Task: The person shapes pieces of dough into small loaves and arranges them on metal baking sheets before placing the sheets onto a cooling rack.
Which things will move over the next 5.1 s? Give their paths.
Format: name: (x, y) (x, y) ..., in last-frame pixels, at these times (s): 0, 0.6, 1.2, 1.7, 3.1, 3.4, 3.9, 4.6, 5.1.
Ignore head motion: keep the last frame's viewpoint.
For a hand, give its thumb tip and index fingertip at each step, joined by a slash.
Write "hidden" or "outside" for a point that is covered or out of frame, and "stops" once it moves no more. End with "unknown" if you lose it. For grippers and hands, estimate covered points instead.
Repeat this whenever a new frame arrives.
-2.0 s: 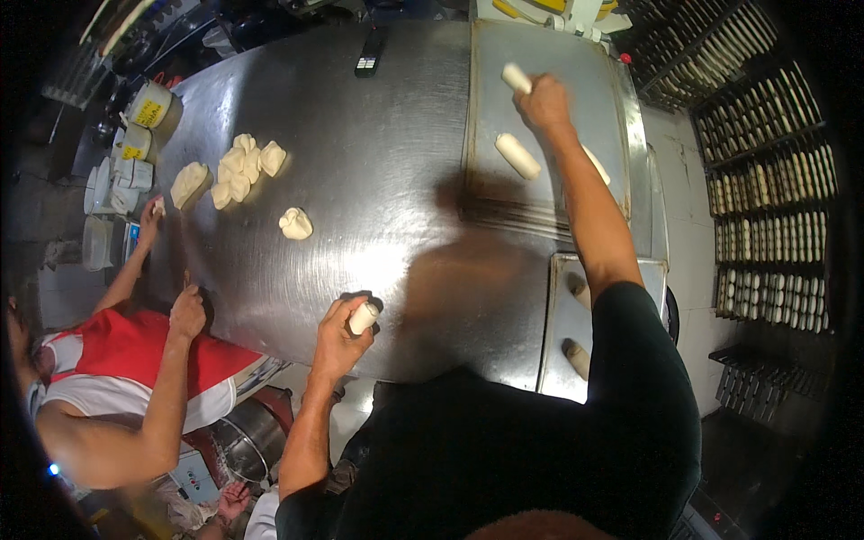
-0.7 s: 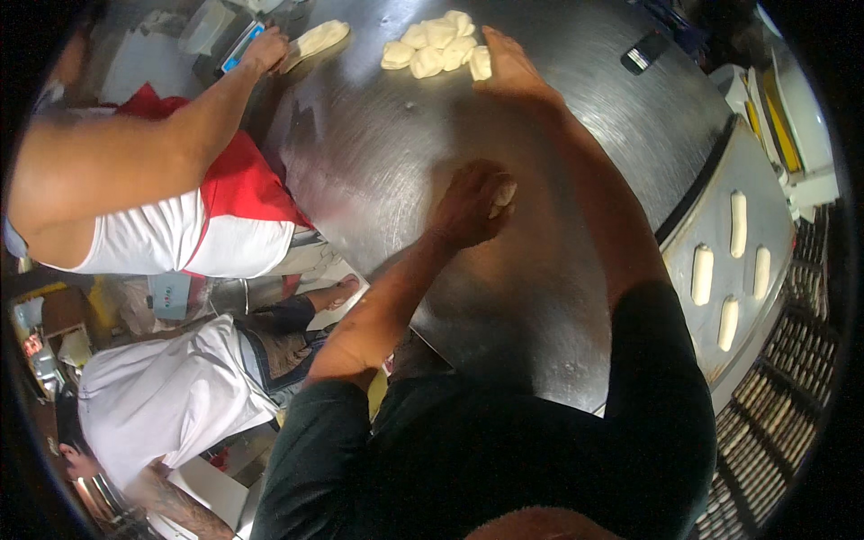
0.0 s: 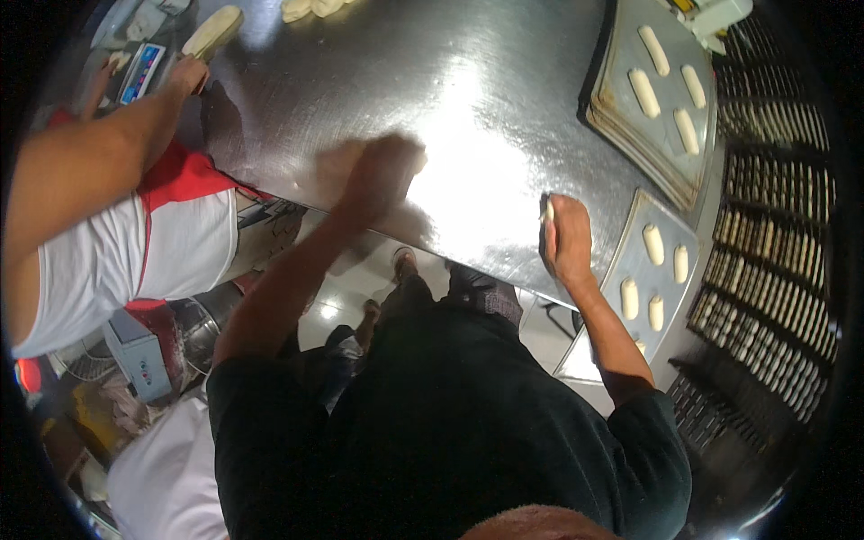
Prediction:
pale dough piece: (549, 216) (537, 218) (562, 182) (545, 194) (539, 195) (539, 199) stops
pale dough piece: (414, 161) (436, 183) (418, 141) (412, 173) (403, 178) (406, 178) (413, 179) (424, 181) (422, 185)
left hand: (422, 158)/(424, 138) (455, 201)/(441, 154) (415, 159)/(413, 128) (468, 140)/(470, 101) (450, 138)/(441, 103) (440, 146)/(421, 130) (444, 166)/(418, 150) (447, 172)/(429, 157) (443, 188)/(425, 169)
right hand: (544, 212)/(555, 187) (509, 238)/(544, 197) (547, 185)/(567, 157) (508, 135)/(524, 119) (516, 154)/(537, 132) (511, 163)/(530, 164) (511, 169)/(531, 168) (520, 187)/(539, 177) (516, 193)/(537, 182)

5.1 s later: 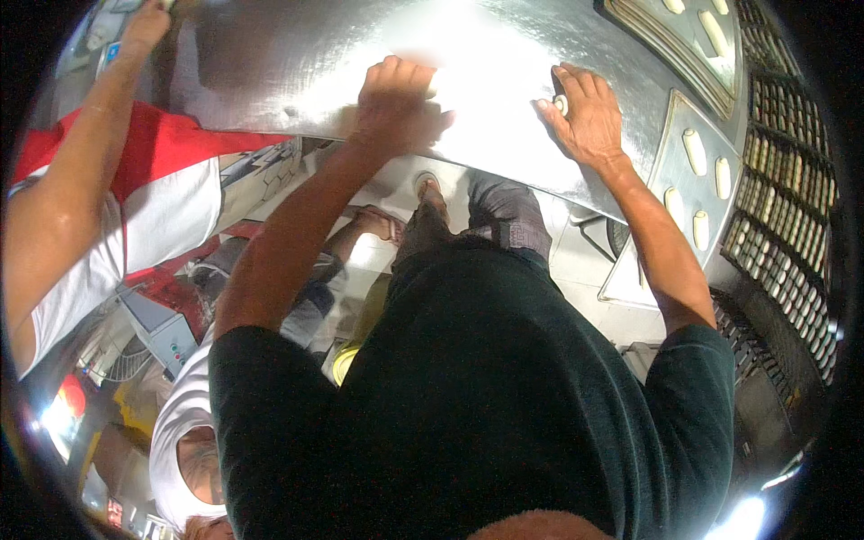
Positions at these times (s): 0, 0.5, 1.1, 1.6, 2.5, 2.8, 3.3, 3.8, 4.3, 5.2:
pale dough piece: (567, 104) (567, 142) (558, 101) (616, 2) hidden hidden hidden hidden hidden hidden
pale dough piece: (427, 92) (399, 121) (412, 114) (422, 108) hidden hidden hidden hidden hidden hidden
pale dough piece: hidden hidden outside outside outside outside outside outside outside (340, 64)
pale dough piece: hidden hidden hidden hidden hidden hidden outside outside outside (510, 5)
left hand: (453, 93)/(428, 74) (458, 145)/(445, 97) (474, 114)/(452, 56) (413, 122)/(436, 61) outside outside outside outside outside (439, 21)/outside
right hand: (539, 90)/(561, 79) (535, 164)/(567, 114) (512, 141)/(545, 86) (622, 13)/outside unknown

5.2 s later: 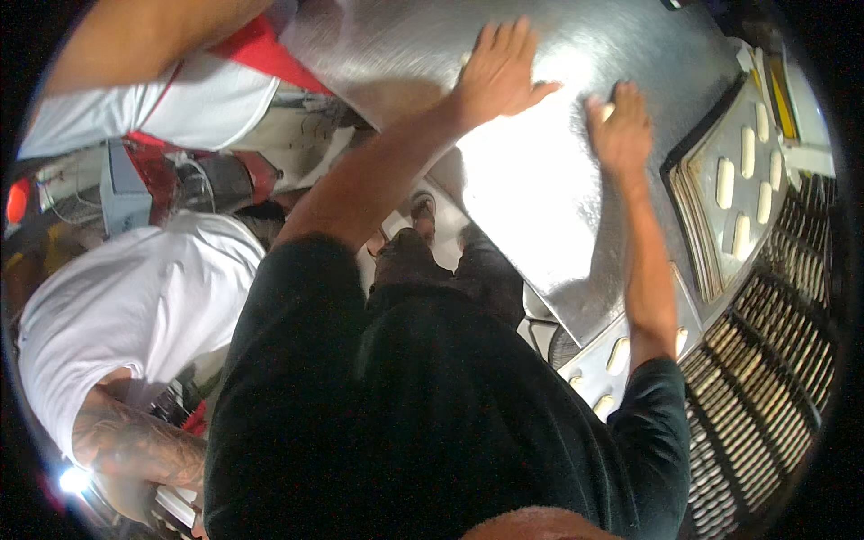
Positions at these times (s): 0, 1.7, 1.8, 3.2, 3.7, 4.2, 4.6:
pale dough piece: (471, 61) hidden hidden (489, 95) (498, 107) hidden hidden
left hand: (557, 87)/(537, 34) (539, 111)/(554, 65) (537, 109)/(553, 63) (524, 91)/(509, 71) (526, 104)/(515, 82) (524, 113)/(513, 90) (516, 115)/(510, 92)
right hand: (591, 108)/(630, 88) (596, 126)/(625, 108) (595, 124)/(625, 107) (598, 128)/(614, 138) (591, 149)/(607, 156) (589, 149)/(610, 150) (584, 146)/(608, 147)

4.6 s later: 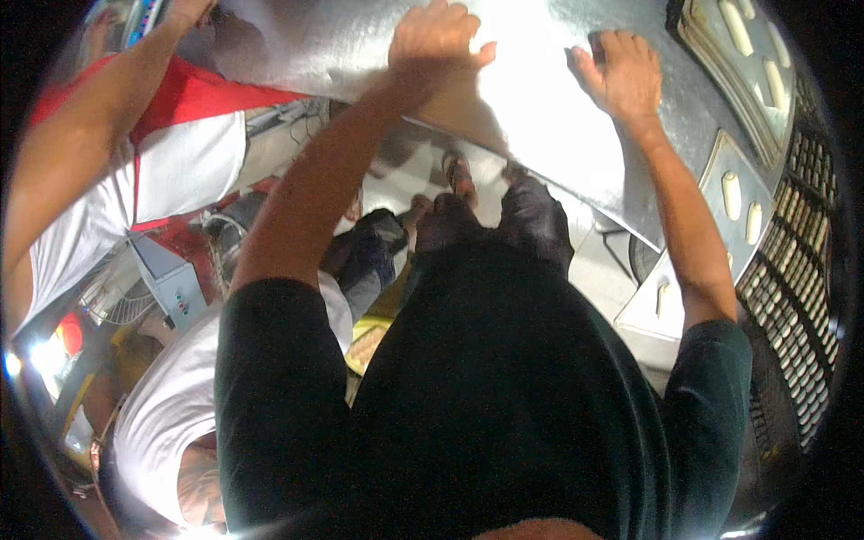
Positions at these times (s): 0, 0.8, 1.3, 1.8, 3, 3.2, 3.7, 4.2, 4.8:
pale dough piece: hidden (596, 87) (645, 62) (588, 63) outside stops
pale dough piece: hidden hidden outside outside (398, 0) (432, 31) (468, 32) (473, 21) (469, 32)
pale dough piece: hidden hidden hidden outside outside (560, 56) (614, 97) (606, 86) (660, 98)
left hand: (487, 54)/(467, 35) (495, 51)/(484, 13) outside (496, 70)/(500, 24) (424, 27)/outside (456, 50)/(434, 21) (479, 66)/(455, 13) (495, 28)/outside (487, 12)/outside
right hand: (574, 55)/(599, 46) (578, 77)/(594, 42) (559, 15)/outside (587, 89)/(585, 38) outside (565, 80)/(556, 48) (586, 115)/(604, 76) (582, 106)/(604, 40) (628, 49)/(649, 27)

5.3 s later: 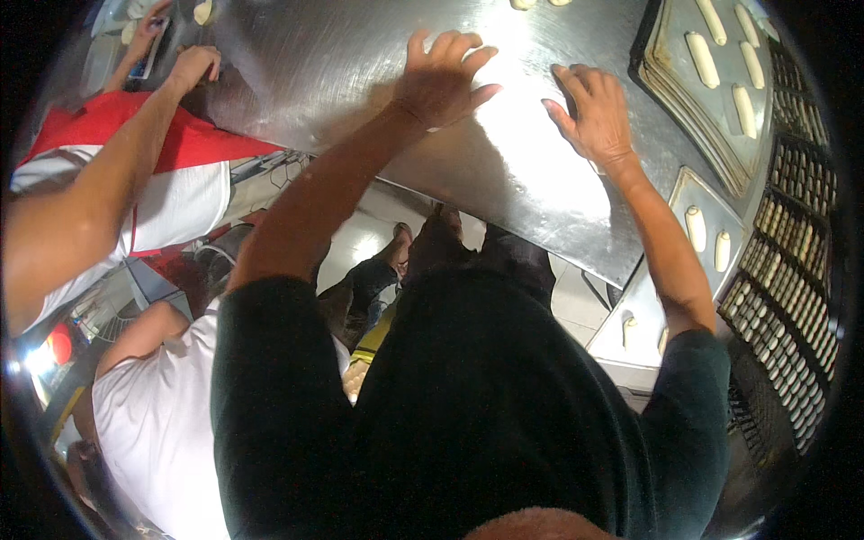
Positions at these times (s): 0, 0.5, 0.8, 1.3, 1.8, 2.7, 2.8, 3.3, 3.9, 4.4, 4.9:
pale dough piece: (427, 107) (428, 111) (428, 113) (438, 99) (451, 89) (462, 99) (462, 101) (458, 108) (454, 118) outside outside
pale dough piece: (593, 157) (588, 152) (586, 149) (583, 149) hidden hidden hidden hidden (575, 137) outside outside
pale dough piece: hidden hidden hidden hidden hidden hidden hidden outside outside (344, 2) (388, 86)
pale dough piece: hidden hidden hidden hidden hidden hidden hidden outside outside outside (440, 11)
left hand: (494, 91)/(488, 50) (486, 97)/(470, 47) (471, 71)/(459, 46) (472, 79)/(451, 65) (470, 94)/(443, 77) (479, 96)/(458, 84) (481, 111)/(466, 68) (474, 107)/(443, 59) (453, 131)/(450, 97) (417, 16)/outside (407, 101)/(400, 70)
right hand: (542, 103)/(558, 67) (559, 106)/(573, 79) (554, 74)/(564, 66) (546, 106)/(568, 107) (554, 111)/(577, 107) (552, 112)/(573, 102) (548, 123)/(576, 92) (531, 132)/(561, 85) (579, 145)/(577, 117) outside (451, 25)/outside

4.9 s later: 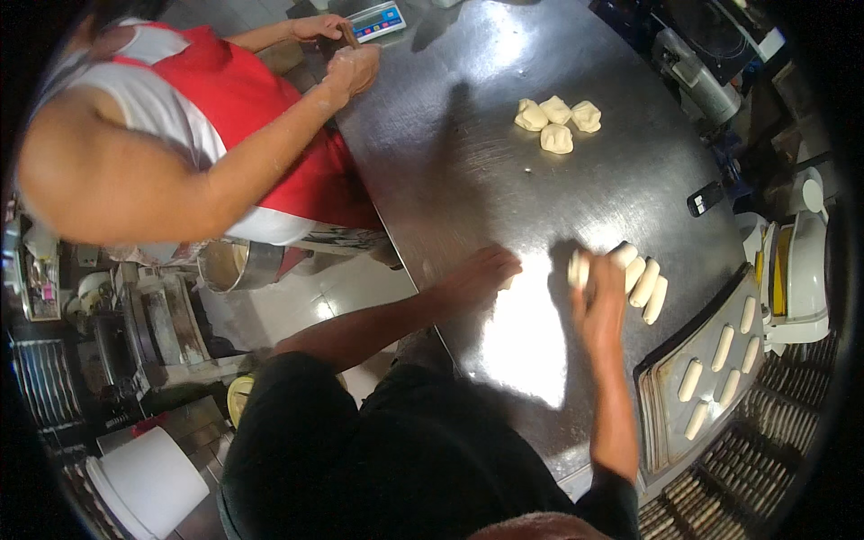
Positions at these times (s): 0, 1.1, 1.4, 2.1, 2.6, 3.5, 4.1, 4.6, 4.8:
pale dough piece: (505, 279) (501, 289) (498, 290) (485, 293) (486, 289) (484, 297) (489, 302) (494, 306) hidden
pale dough piece: (578, 269) (550, 345) (562, 338) (573, 383) (577, 384) (572, 387) (568, 386) (565, 385) hidden
left hand: (501, 291)/(516, 268) (514, 305)/(524, 259) (487, 282)/(509, 268) (551, 295)/(556, 260) (545, 298)/(552, 263) (535, 282)/(539, 262) (530, 283)/(521, 268) (513, 301)/(510, 282) (506, 294)/(499, 276)
right hand: (575, 283)/(583, 256) (523, 360)/(559, 324) (566, 353)/(580, 324) (575, 322)/(586, 328) (574, 337)/(596, 315) (588, 329)/(601, 326) (567, 347)/(586, 344) (553, 374)/(575, 368) (559, 361)/(574, 363)

